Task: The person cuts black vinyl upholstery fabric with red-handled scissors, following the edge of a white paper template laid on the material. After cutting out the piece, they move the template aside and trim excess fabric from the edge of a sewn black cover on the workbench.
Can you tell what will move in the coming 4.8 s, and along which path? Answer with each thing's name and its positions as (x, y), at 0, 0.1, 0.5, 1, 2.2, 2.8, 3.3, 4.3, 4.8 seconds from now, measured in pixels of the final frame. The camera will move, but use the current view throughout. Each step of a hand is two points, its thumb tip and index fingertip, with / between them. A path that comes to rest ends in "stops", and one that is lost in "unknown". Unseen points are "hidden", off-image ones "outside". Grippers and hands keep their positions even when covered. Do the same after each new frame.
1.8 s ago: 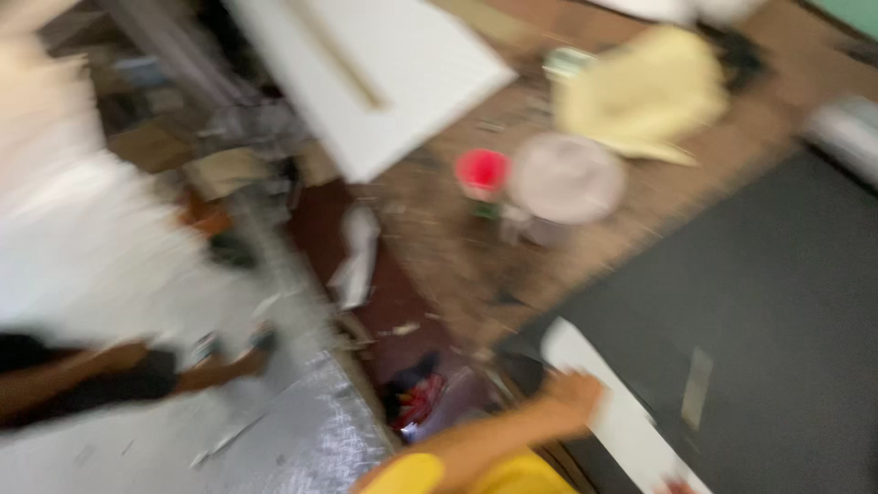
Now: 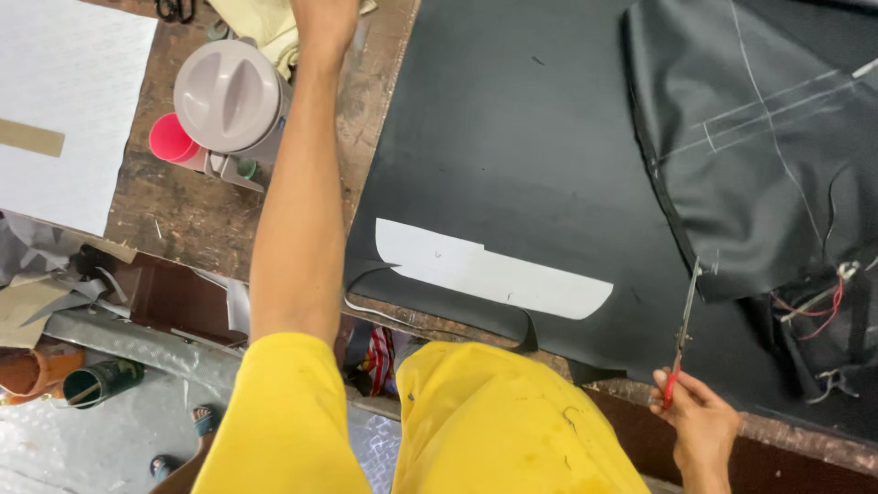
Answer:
red-handled scissors: (682, 336) (680, 343) (685, 364) (683, 330) (662, 329) stops
white paper template: (487, 273) (487, 273) (486, 276) (485, 275) (620, 356) outside outside (874, 409) (863, 407)
triangular black vinyl scrap: (593, 372) (593, 372) (593, 372) (593, 372) (593, 372) (593, 372) (596, 372) (421, 330) hidden
right hand: (662, 377)/(666, 370) (658, 381)/(664, 376) (669, 396)/(680, 389) (680, 365)/(697, 353) (689, 369)/(691, 360) outside outside outside unknown

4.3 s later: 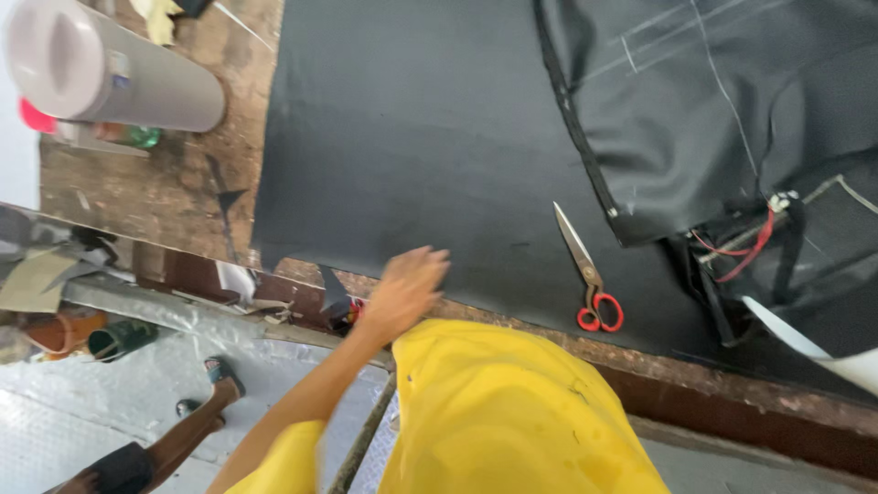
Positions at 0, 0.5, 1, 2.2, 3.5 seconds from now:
red-handled scissors: (587, 274) (587, 274) (587, 274) (587, 274) (616, 325)
white paper template: (823, 350) (807, 351) (791, 351) (509, 273) (415, 151)
left hand: (437, 295)/(439, 261) (322, 278)/(302, 256) (501, 264)/(502, 239) (468, 307)/(468, 291) (414, 234)/(405, 213)

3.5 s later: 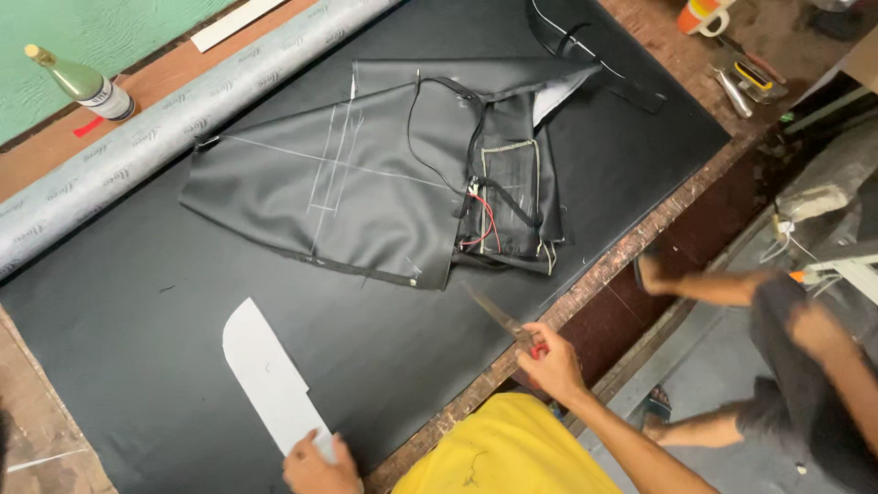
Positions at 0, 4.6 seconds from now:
red-handled scissors: (516, 331) (602, 203)
white paper template: (274, 384) (308, 346)
right hand: (518, 353)/(525, 329) (605, 208)/(614, 196)

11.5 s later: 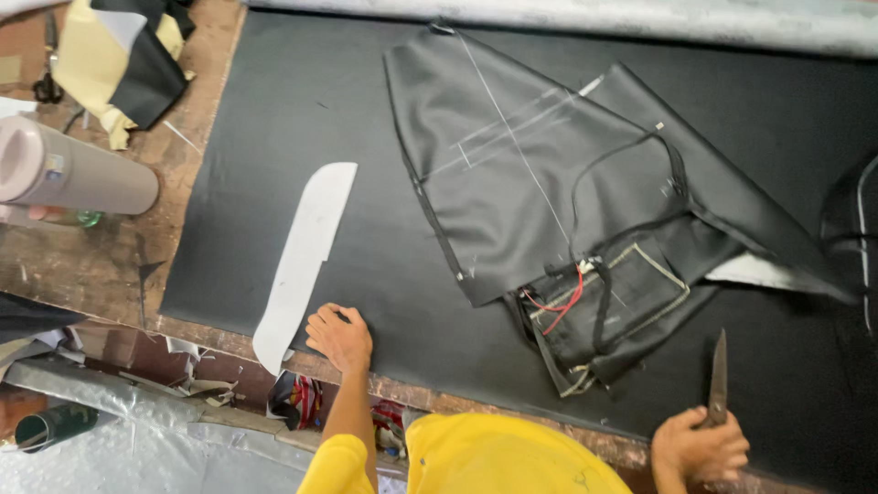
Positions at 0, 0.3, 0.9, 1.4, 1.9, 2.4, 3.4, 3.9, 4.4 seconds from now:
red-handled scissors: (718, 395) (715, 395) (739, 422) (552, 400) (506, 387) (496, 293) stops
sewn black vinyl cover with chalk lines: (549, 192) (549, 192) (549, 192) (549, 192) (549, 192) (533, 217) (518, 216) (527, 223) (523, 216)
left hand: (344, 307)/(335, 308) (344, 305)/(333, 305) (432, 244)/(426, 230) (451, 247)/(447, 246) (319, 416)/(333, 402) (449, 257)/(443, 247) (440, 242)/(435, 234) (425, 309)/(423, 306) (431, 222)/(430, 216)
right hand: (700, 413)/(719, 417) (699, 409)/(719, 414) (708, 422)/(737, 409) (559, 389)/(556, 383) (510, 373)/(498, 381) (475, 291)/(490, 295) stops

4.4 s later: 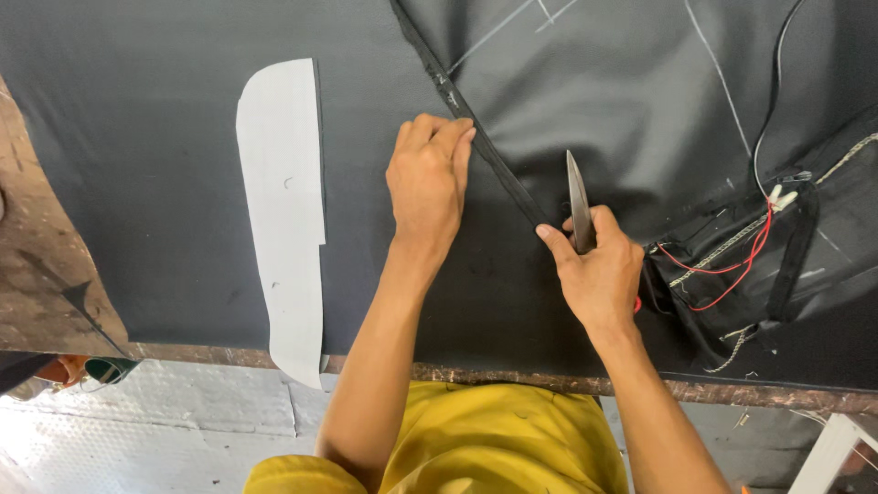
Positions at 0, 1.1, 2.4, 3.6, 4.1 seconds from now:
red-handled scissors: (582, 224) (578, 220) (578, 220) (560, 244) (550, 240)
sewn black vinyl cover with chalk lines: (686, 121) (696, 110) (699, 95) (690, 90) (702, 98)
left hand: (471, 132)/(467, 121) (459, 113)/(451, 115) (425, 73)/(423, 76) (416, 78)/(418, 71) (444, 100)/(433, 90)
right hand: (544, 227)/(576, 234) (541, 226)/(572, 231) (540, 225)/(569, 228) (531, 246)/(557, 232) (533, 238)/(546, 237)

